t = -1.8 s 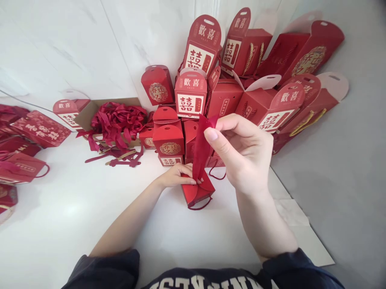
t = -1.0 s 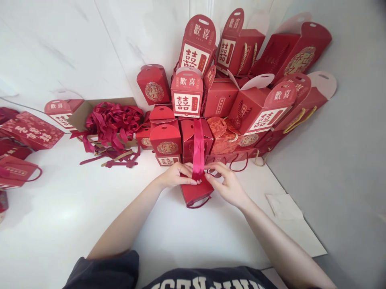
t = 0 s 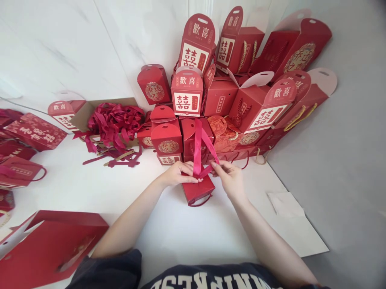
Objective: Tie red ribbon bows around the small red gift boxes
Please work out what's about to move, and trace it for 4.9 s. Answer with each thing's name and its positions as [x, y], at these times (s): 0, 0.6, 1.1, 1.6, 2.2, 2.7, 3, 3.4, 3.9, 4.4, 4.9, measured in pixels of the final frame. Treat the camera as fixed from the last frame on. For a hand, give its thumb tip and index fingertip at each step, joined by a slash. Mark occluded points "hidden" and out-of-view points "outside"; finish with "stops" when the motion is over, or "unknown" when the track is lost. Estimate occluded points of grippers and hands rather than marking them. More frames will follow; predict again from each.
small red gift box with cord handles: [198, 187] [201, 186] [193, 195] [195, 187] [197, 190] [196, 191] [195, 187] [195, 185] stops
red satin ribbon: [200, 157] [196, 175] [201, 152] [183, 183] [201, 180] [206, 189] [205, 190] [204, 189] [203, 188] [201, 189] [199, 188]
left hand: [199, 183]/[202, 181] [199, 178]/[199, 182] [194, 181]/[194, 182] [196, 182]/[199, 182] [196, 183]/[197, 184] [193, 180]/[195, 179] stops
right hand: [213, 163]/[211, 163] [166, 203]/[167, 209] [176, 192]/[179, 185] [205, 188]/[201, 189] [203, 172]/[196, 172] [202, 174]/[193, 174] [200, 178]/[198, 180] [203, 175]/[198, 174] [204, 177]/[197, 173] [206, 178]/[198, 172] [206, 178]/[200, 176]

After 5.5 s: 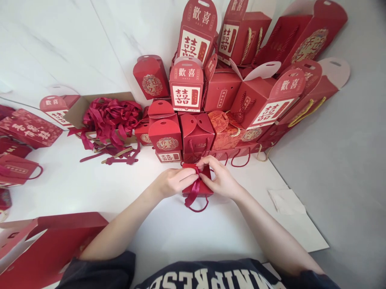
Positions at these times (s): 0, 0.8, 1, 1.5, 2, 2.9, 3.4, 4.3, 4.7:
red satin ribbon: [195, 188] [205, 175] [204, 176] [217, 183] [203, 174] [197, 178] [196, 180] stops
left hand: [192, 179]/[197, 177] [192, 178]/[198, 177] [193, 178]/[199, 176] [192, 178]/[199, 177] [190, 173]/[193, 167] [189, 184]/[178, 190] [182, 182]/[176, 189] [195, 194]/[197, 169] [193, 191]/[194, 167]
right hand: [204, 173]/[199, 167] [212, 176]/[203, 167] [205, 176]/[199, 171] [211, 163]/[208, 169] [213, 168]/[210, 163] [209, 175]/[218, 183] [210, 178]/[219, 184] [203, 184]/[220, 194] [202, 185]/[215, 194]

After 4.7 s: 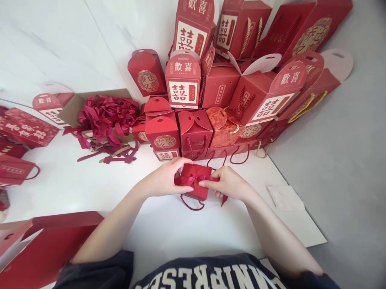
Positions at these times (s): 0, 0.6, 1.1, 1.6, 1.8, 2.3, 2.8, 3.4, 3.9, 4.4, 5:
left hand: [192, 190]/[192, 165] [186, 187]/[175, 192] [180, 185]/[173, 188] [180, 185]/[178, 187] [187, 184]/[188, 186] [194, 180]/[195, 178] [193, 186]/[197, 176] [195, 178]/[191, 174] [193, 176]/[187, 175] [195, 173]/[189, 174] [188, 175]/[192, 174]
right hand: [201, 183]/[214, 191] [208, 172]/[215, 181] [211, 176]/[219, 182] [210, 176]/[218, 181] [210, 176]/[217, 181] [211, 176]/[216, 182] [199, 180]/[191, 177] [197, 171]/[195, 172] [196, 175]/[196, 175] [201, 178]/[195, 181] [199, 179]/[195, 180]

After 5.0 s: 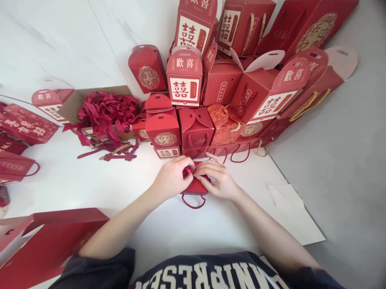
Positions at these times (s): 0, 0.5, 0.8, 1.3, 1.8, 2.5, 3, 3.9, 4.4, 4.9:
left hand: [188, 173]/[192, 172] [188, 170]/[184, 173] [191, 176]/[185, 173] [183, 172]/[180, 175] [178, 176]/[188, 183] [182, 173]/[186, 173] [178, 174]/[185, 178] [186, 170]/[182, 176] [189, 167]/[186, 178] [188, 164]/[177, 174]
right hand: [199, 176]/[195, 178] [196, 174]/[192, 172] [198, 173]/[194, 173] [205, 171]/[207, 173] [206, 167]/[202, 165] [205, 170]/[203, 172] [203, 171]/[204, 172] [205, 165]/[207, 167] [207, 184]/[212, 190] [213, 173]/[218, 186]

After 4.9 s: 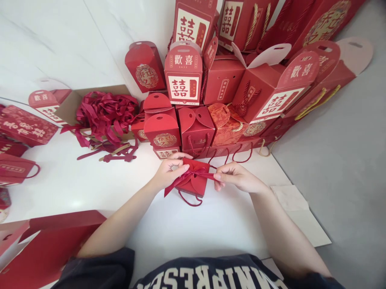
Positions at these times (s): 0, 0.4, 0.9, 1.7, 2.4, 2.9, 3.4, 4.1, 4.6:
red satin ribbon: [194, 173] [195, 176] [193, 177] [200, 179] stops
left hand: [189, 166]/[177, 176] [191, 166]/[182, 177] [192, 167]/[187, 179] [197, 175]/[186, 178] [198, 185]/[194, 176] [197, 181]/[192, 175] [197, 180]/[192, 171] [196, 178]/[196, 176] [193, 178]/[191, 173]
right hand: [214, 176]/[220, 188] [215, 174]/[226, 189] [203, 178]/[210, 182] [218, 192]/[224, 197] [203, 175]/[205, 180] [203, 171]/[208, 183] [206, 165]/[205, 175] [203, 166]/[207, 176] [209, 166]/[208, 172]

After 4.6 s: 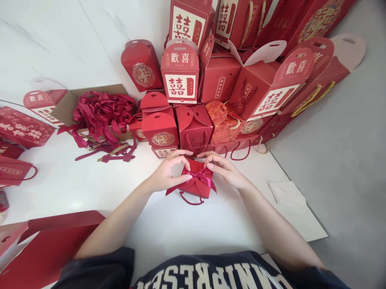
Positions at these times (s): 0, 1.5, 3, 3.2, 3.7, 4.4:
left hand: [191, 176]/[189, 171] [189, 164]/[186, 173] [199, 172]/[192, 174] [198, 171]/[193, 175] [191, 163]/[188, 174] [197, 172]/[189, 173]
right hand: [207, 164]/[206, 170] [206, 168]/[208, 177] [206, 160]/[206, 173] [207, 151]/[210, 169] [184, 203]/[182, 195] [206, 215]/[190, 209]

